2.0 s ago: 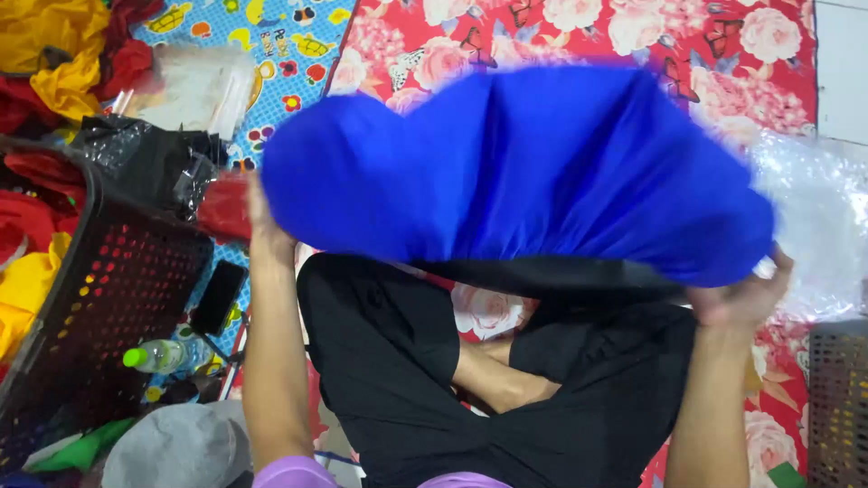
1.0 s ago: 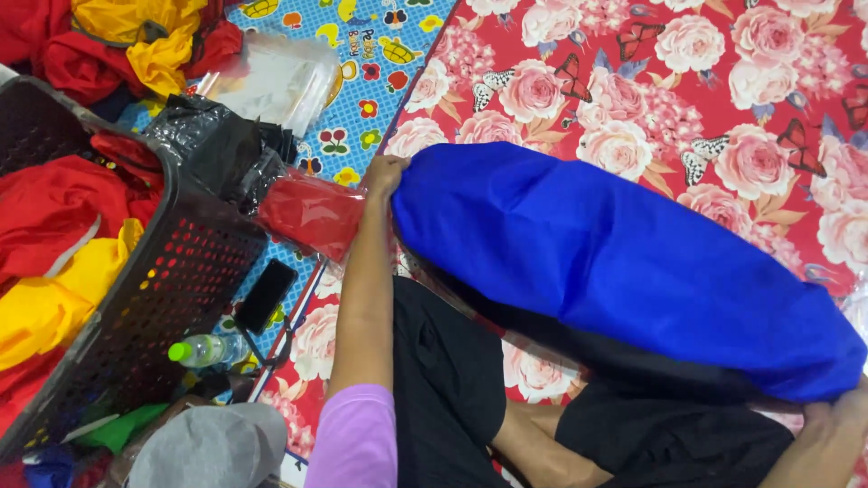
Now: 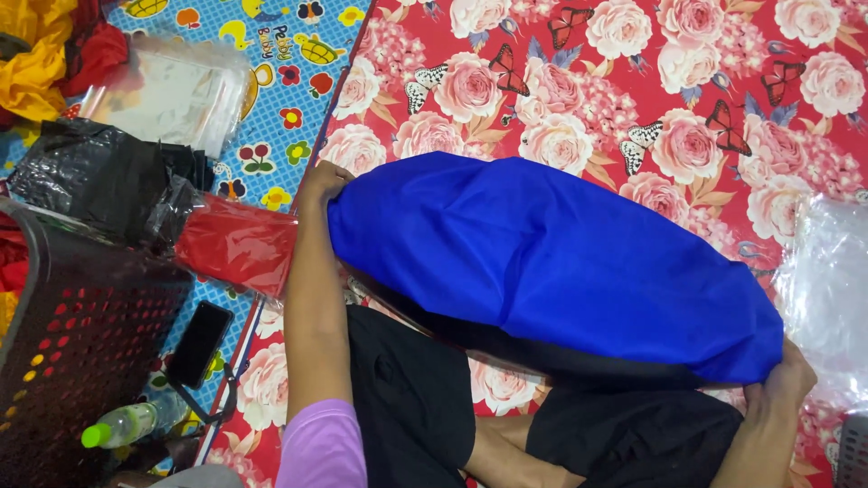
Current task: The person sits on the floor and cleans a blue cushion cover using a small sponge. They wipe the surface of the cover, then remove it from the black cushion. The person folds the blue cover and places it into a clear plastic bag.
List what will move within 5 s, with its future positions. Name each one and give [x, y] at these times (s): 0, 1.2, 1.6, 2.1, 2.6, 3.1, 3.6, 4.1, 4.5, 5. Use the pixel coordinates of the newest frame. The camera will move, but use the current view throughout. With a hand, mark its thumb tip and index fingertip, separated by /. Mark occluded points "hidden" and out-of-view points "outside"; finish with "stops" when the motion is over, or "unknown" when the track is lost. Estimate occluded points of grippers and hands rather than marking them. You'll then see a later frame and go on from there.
left hand: [342, 189]/[354, 181] [348, 188]/[354, 179] [355, 196]/[357, 187] [346, 189]/[354, 187] [345, 201]/[336, 207] [322, 219]/[322, 233] [329, 257]/[330, 246] [318, 280]/[340, 270] [339, 264]/[346, 272] [319, 262]/[331, 275]
right hand: [780, 333]/[775, 325] [767, 345]/[776, 361] [784, 350]/[790, 362] [771, 360]/[772, 356] [771, 358]/[770, 353] [757, 356]/[758, 352] [759, 351]/[760, 344] [758, 358]/[756, 343] stops

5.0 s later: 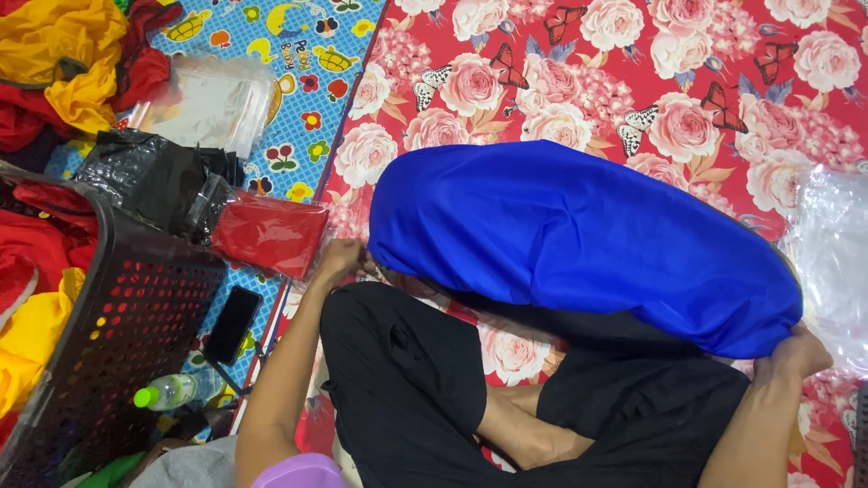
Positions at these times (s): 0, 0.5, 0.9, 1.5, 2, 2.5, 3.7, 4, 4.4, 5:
blue cushion cover: [578, 240] [593, 240] [588, 237] [585, 247] [563, 248] [556, 259] [611, 240] [609, 242] [619, 246] [585, 246]
left hand: [358, 243]/[370, 255] [388, 252]/[389, 245] [488, 284]/[491, 281] [508, 334]/[485, 333] [473, 296]/[469, 295] [493, 327]/[487, 334] [774, 253]/[749, 241] [754, 248]/[738, 252] [788, 307]/[762, 298] [736, 279]/[726, 269]
right hand: [795, 327]/[791, 314] [822, 326]/[815, 328] [799, 288]/[807, 307] [772, 296]/[771, 300] [773, 308]/[771, 309] [759, 308]/[754, 309] [740, 326]/[732, 315] [771, 352]/[761, 340] [774, 340]/[763, 329] [747, 350]/[741, 346]

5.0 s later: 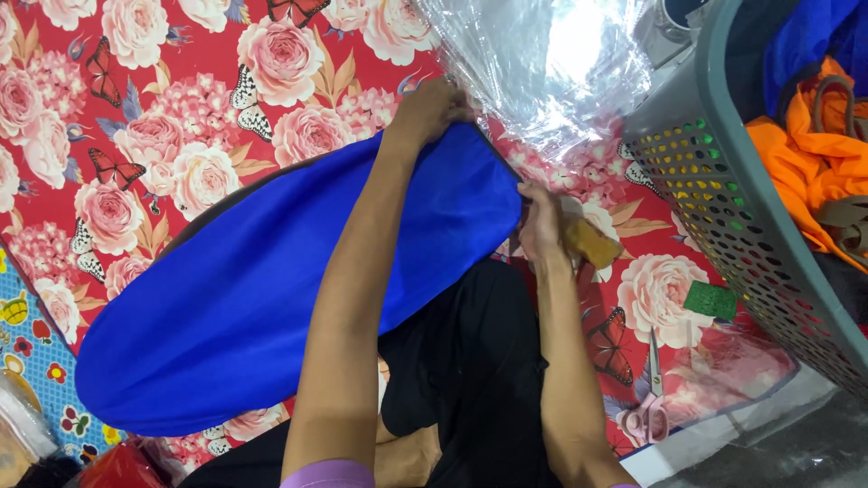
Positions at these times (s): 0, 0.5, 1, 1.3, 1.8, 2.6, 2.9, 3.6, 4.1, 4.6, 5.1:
blue cushion cover: [296, 278] [293, 284] [278, 282] [279, 282] [288, 279] [299, 277] [300, 281] [289, 271] [279, 259] stops
small yellow sponge: [593, 243] [593, 243] [593, 243] [593, 243] [593, 243] [593, 243] [593, 243] [593, 243] [593, 243] [599, 201] [604, 224]
left hand: [472, 116]/[461, 111] [456, 121]/[439, 126] [450, 116]/[448, 128] [447, 114]/[446, 129] [448, 104]/[442, 104] [241, 392]/[298, 379] [266, 372]/[296, 357] [266, 389]/[292, 353] outside unknown
right hand: [523, 186]/[520, 184] [521, 188]/[514, 192] [513, 183]/[497, 177] [516, 192]/[493, 202] [513, 175]/[512, 176] [528, 163]/[549, 161] [540, 189]/[566, 187] [540, 158]/[575, 132] [635, 196]/[630, 180] [609, 209]/[609, 190] [600, 200]/[619, 198]

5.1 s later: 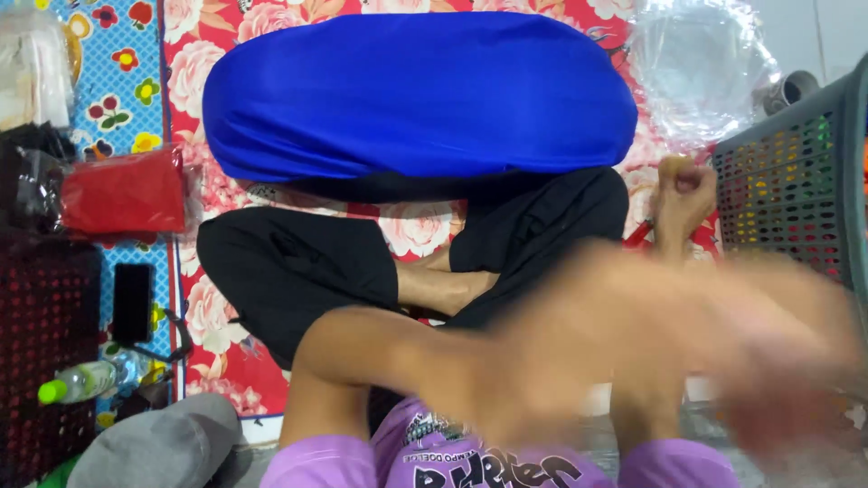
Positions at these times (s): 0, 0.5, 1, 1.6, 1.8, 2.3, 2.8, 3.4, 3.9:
blue cushion cover: [420, 98] [413, 126] [417, 120] [419, 124] [415, 122] [420, 122] [422, 123] [424, 124] [412, 122]
small yellow sponge: [677, 171] [615, 115] [560, 89] [542, 116] [535, 112] [638, 109] [558, 81] [492, 60] [601, 18]
right hand: [662, 171]/[679, 169] [631, 124]/[641, 93] [550, 110]/[596, 76] [531, 131]/[541, 119] [532, 132]/[533, 123] [640, 116]/[643, 113] [562, 100]/[562, 96] [506, 69]/[500, 67] [600, 30]/[600, 26]

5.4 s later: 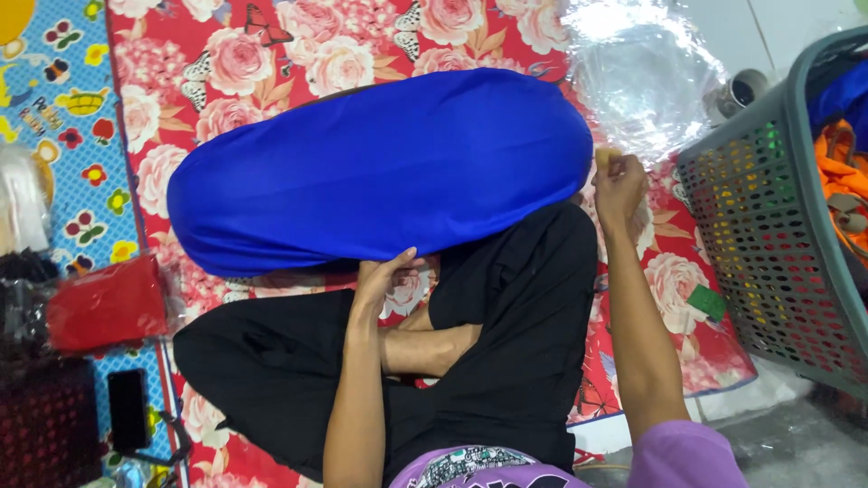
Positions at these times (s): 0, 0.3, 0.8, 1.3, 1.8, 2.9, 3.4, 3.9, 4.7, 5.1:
blue cushion cover: [382, 174] [376, 171] [373, 163] [366, 170] [362, 168] [354, 169] [335, 165] [346, 163] [367, 165] [367, 164]
small yellow sponge: [606, 160] [588, 166] [302, 209] [434, 159] [262, 192] [352, 91] [290, 70] [188, 224] [359, 255] [314, 235]
left hand: [413, 248]/[409, 253] [394, 239]/[397, 252] [365, 233]/[372, 246] [369, 237]/[381, 250] [366, 242]/[377, 242] [359, 235]/[374, 261] [346, 233]/[367, 250] [309, 245]/[312, 240] [317, 251]/[325, 250] [311, 261]/[324, 263]
right hand: [602, 169]/[606, 160] [585, 169]/[591, 168] [318, 216]/[315, 212] [442, 174]/[437, 169] [282, 197]/[268, 195] [365, 102]/[353, 91] [318, 85]/[302, 75] [199, 220]/[192, 220] [369, 248]/[372, 254] [333, 233]/[327, 238]

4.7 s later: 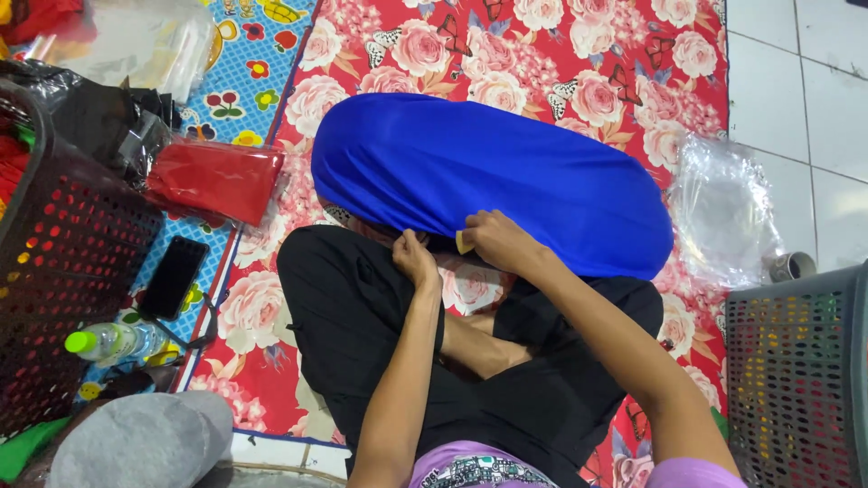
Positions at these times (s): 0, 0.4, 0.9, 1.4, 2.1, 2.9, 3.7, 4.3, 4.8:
small yellow sponge: [464, 241] [450, 204] [339, 144] hidden hidden [359, 77] hidden hidden [395, 79]
left hand: [410, 226]/[412, 229] [401, 231]/[405, 239] [396, 239]/[406, 251] [411, 229]/[422, 235] [415, 235]/[420, 247] [416, 247]/[426, 237] [412, 243]/[419, 238] [428, 244]/[429, 245] [418, 239]/[421, 242]
right hand: [475, 240]/[476, 246] [464, 211]/[460, 211] [347, 146]/[347, 150] [448, 229]/[448, 235] [358, 217]/[359, 218] [357, 78]/[355, 85] [351, 65]/[352, 66] [414, 77]/[428, 70] [413, 83]/[403, 79]

